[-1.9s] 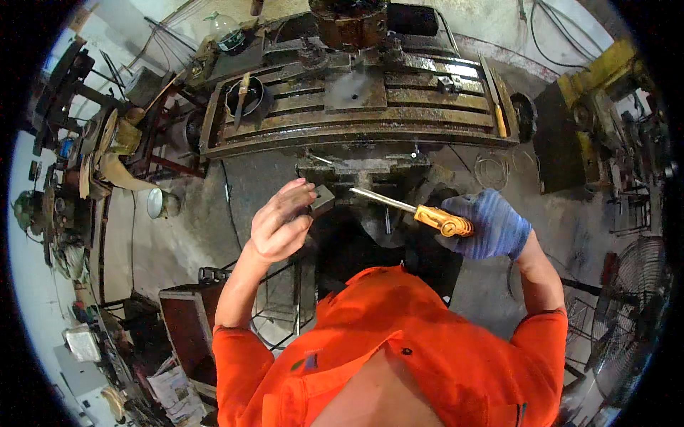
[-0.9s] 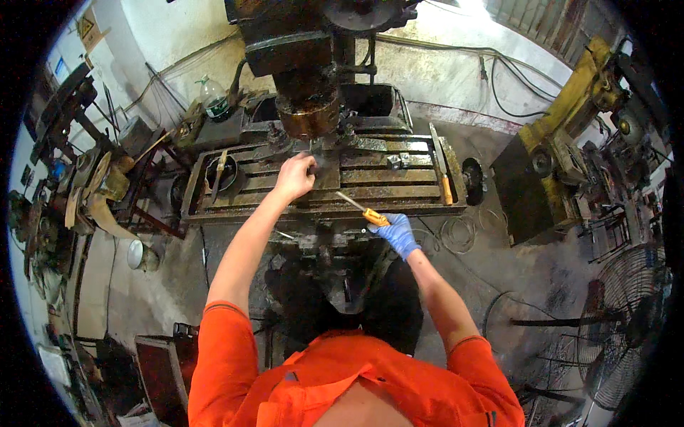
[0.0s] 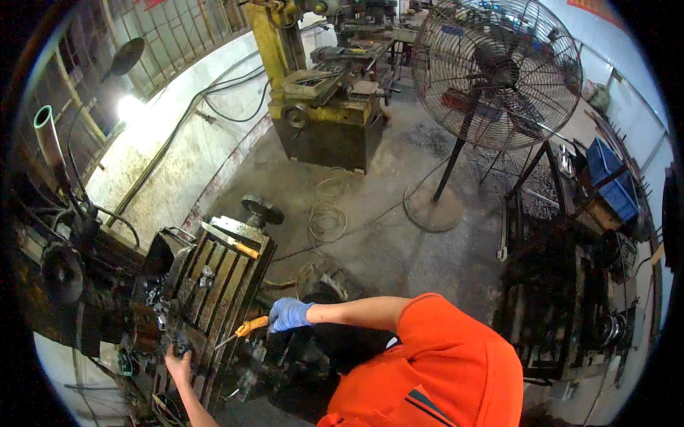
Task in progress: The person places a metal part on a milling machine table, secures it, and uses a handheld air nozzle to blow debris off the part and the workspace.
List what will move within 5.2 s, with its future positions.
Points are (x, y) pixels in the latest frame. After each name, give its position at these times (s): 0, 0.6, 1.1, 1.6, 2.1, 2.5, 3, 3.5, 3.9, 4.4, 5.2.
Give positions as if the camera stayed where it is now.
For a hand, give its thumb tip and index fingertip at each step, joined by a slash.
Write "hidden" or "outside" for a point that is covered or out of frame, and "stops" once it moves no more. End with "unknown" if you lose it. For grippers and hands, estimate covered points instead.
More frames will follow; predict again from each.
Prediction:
small metal block: (182, 349) (182, 349) (182, 348) (179, 347) (166, 349) (163, 354) (163, 346) (163, 347) (165, 344) (164, 353) (164, 353)
long machine feed lever: (61, 173) (61, 173) (61, 173) (61, 173) (61, 173) (61, 173) (64, 147) (114, 249) (125, 242) (130, 238) (153, 234)
left hand: (187, 352)/(172, 343) (189, 351)/(178, 344) (187, 351)/(175, 345) (193, 345)/(180, 338) (184, 336)/(174, 331) (179, 340)/(171, 341) (180, 331)/(172, 330) (181, 330)/(178, 338) (181, 329)/(178, 338) (179, 343)/(173, 341) outside
right hand: (273, 330)/(275, 323) (280, 328)/(281, 321) (281, 328)/(283, 321) (290, 323)/(292, 318) (313, 300)/(312, 293) (287, 276)/(284, 271) (76, 83)/(68, 62) (151, 199)/(151, 207) (162, 210)/(160, 215) (170, 214)/(171, 220) (192, 229)/(180, 233)

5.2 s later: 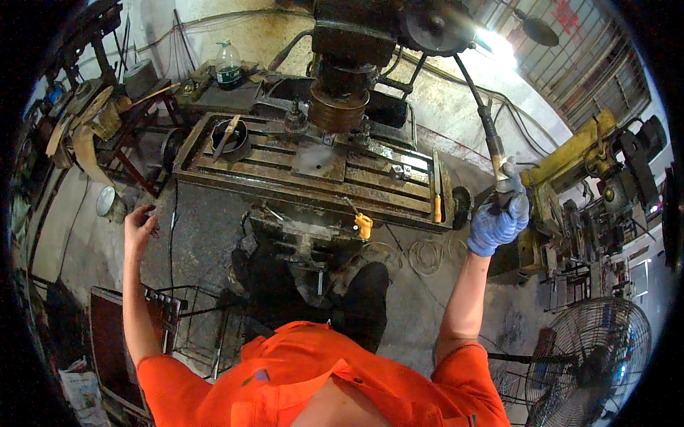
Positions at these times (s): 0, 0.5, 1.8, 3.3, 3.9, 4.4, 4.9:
yellow-handled metal tool: (359, 218) (359, 218) (359, 218) (345, 150) (338, 216) (362, 206) (359, 217)
small metal block: hidden hidden hidden (181, 217) (286, 171) (321, 145) (329, 136)
long machine feed lever: (494, 144) (497, 141) (552, 87) (557, 62) stops
left hand: (154, 215)/(154, 205) (122, 265)/(119, 257) (121, 348)/(130, 348) (177, 207)/(179, 214) (288, 176)/(283, 173) (315, 153)/(316, 144) (325, 145)/(319, 136)
right hand: (522, 197)/(505, 176) (525, 196)/(509, 176) (600, 127)/(603, 110) (349, 177)/(363, 179) (359, 245)/(376, 242) (362, 223)/(366, 218) (409, 233)/(414, 227)

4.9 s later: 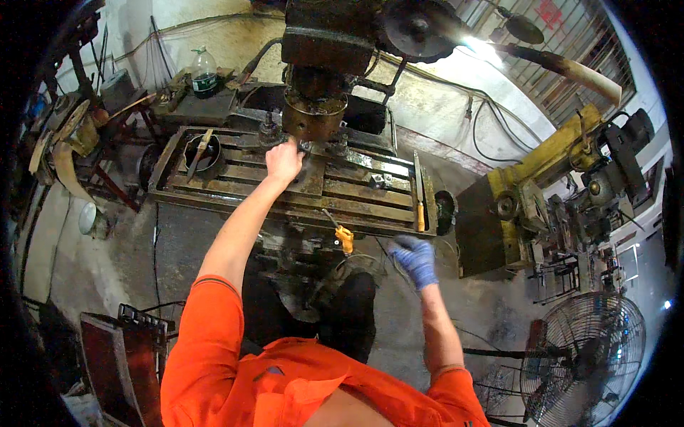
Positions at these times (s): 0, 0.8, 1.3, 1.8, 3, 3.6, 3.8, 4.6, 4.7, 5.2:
long machine feed lever: (554, 63) (505, 142) (502, 140) (501, 138) (499, 134) (502, 141) (494, 143) (479, 151) (476, 150) (483, 146)
wooden-handled brush: (200, 152) (200, 152) (200, 152) (195, 151) (170, 171) (290, 151) (288, 153) (199, 154) stops
left hand: (301, 155)/(293, 146) (303, 154)/(290, 150) (255, 151)/(258, 135) (188, 169)/(187, 157) (157, 180)/(158, 179) (279, 154)/(279, 152) (275, 158)/(275, 155) (197, 175)/(192, 158) (194, 175)/(187, 159) (86, 299)/(80, 291)
right hand: (392, 244)/(396, 237) (558, 207)/(533, 189) (548, 200)/(527, 192) (549, 195)/(526, 187) (526, 180)/(526, 166) (543, 193)/(520, 196) (531, 193)/(510, 194) (511, 206)/(490, 195) (508, 205)/(490, 189) (523, 207)/(505, 197)

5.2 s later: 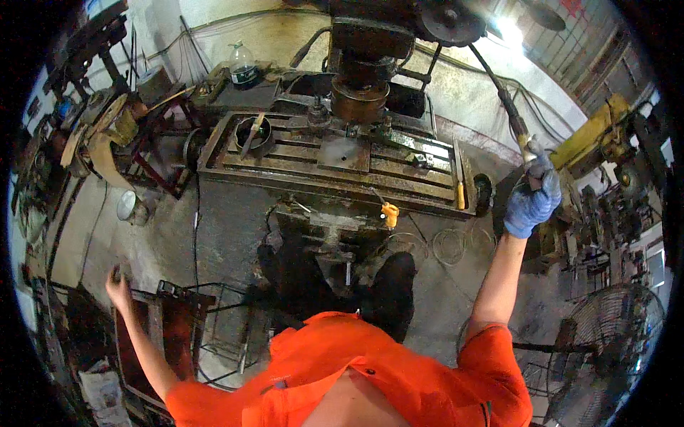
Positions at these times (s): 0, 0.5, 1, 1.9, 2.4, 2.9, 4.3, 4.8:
yellow-handled metal tool: (387, 207) (387, 207) (387, 207) (403, 202) (446, 179) (366, 146) (387, 208) (387, 208)
small metal block: hidden hidden hidden (124, 285) (155, 245) (207, 220) (347, 138) (348, 132)
long machine feed lever: (517, 125) (531, 111) (568, 80) (568, 59) (567, 45) stops
left hand: (129, 268)/(124, 261) (167, 342)/(168, 342) (159, 346)/(163, 346) (122, 290)/(118, 280) (153, 246)/(153, 236) (198, 219)/(202, 211) (346, 145)/(346, 136) (348, 137)/(335, 128)
right hand: (554, 178)/(538, 170) (573, 160)/(560, 144) (605, 102)/(609, 98) (403, 220)/(401, 221) (418, 206)/(429, 195) (372, 168)/(385, 171) (404, 233)/(409, 226) (542, 134)/(546, 118)

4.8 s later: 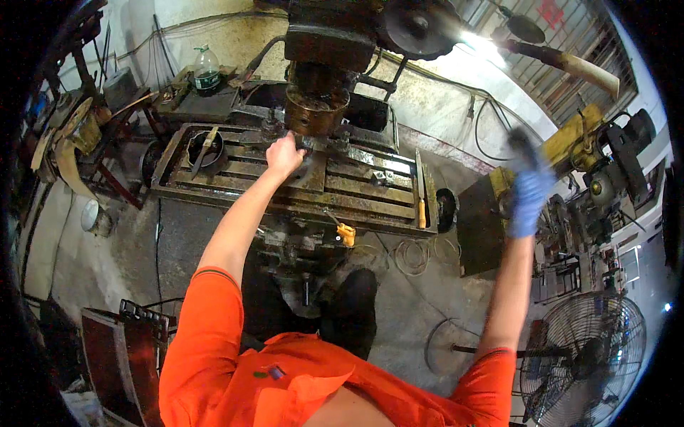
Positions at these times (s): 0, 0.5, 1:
long machine feed lever: (552, 57) (514, 130) (516, 125)
right hand: (513, 154)/(518, 137) (557, 179)/(548, 162) (561, 175)/(543, 158)

